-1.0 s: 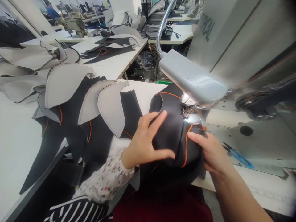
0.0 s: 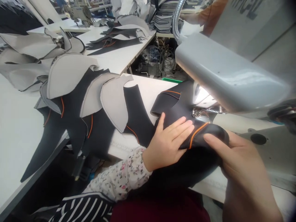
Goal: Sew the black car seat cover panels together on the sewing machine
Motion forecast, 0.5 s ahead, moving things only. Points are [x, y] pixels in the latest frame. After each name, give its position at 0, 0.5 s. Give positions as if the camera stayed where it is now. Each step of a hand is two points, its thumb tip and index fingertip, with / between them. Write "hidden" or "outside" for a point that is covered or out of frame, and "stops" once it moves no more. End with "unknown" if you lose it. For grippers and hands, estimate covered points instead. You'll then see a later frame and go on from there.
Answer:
right hand: [203, 132]/[200, 132] [208, 130]/[203, 122]

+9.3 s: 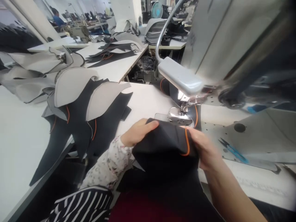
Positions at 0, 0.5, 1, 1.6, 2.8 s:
black and grey seat cover panel with orange piping: [166, 151] [174, 143] [176, 141] [181, 141] [186, 144]
left hand: [158, 120]/[157, 132] [174, 131]/[180, 122] [174, 127]/[182, 121] [178, 127]/[183, 117] [169, 134]/[165, 129]
right hand: [184, 135]/[175, 135] [179, 123]/[183, 128] [182, 119]/[189, 117] [189, 115]/[192, 116] [191, 169]/[193, 149]

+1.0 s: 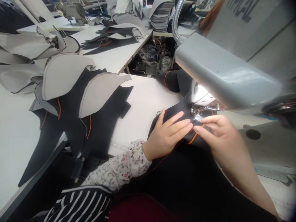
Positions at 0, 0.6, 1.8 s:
black and grey seat cover panel with orange piping: [183, 151] [188, 150] [192, 152]
left hand: [181, 134]/[192, 127] [186, 133]/[193, 121] [173, 139]/[168, 131]
right hand: [193, 125]/[201, 122] [201, 119]/[203, 119] [199, 185]/[201, 158]

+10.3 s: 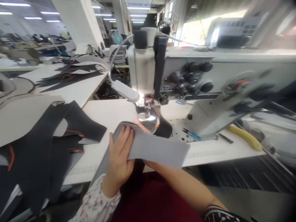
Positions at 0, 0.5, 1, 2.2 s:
black and grey seat cover panel with orange piping: [143, 148] [139, 143] [139, 136] [146, 138]
left hand: [131, 151]/[132, 133] [126, 132]/[125, 124] unknown

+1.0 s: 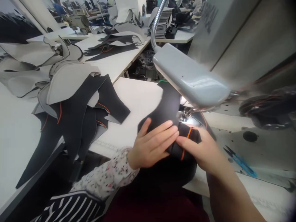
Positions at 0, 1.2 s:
black and grey seat cover panel with orange piping: [169, 148] [175, 149]
right hand: [176, 139]/[180, 143] [198, 125]/[195, 120]

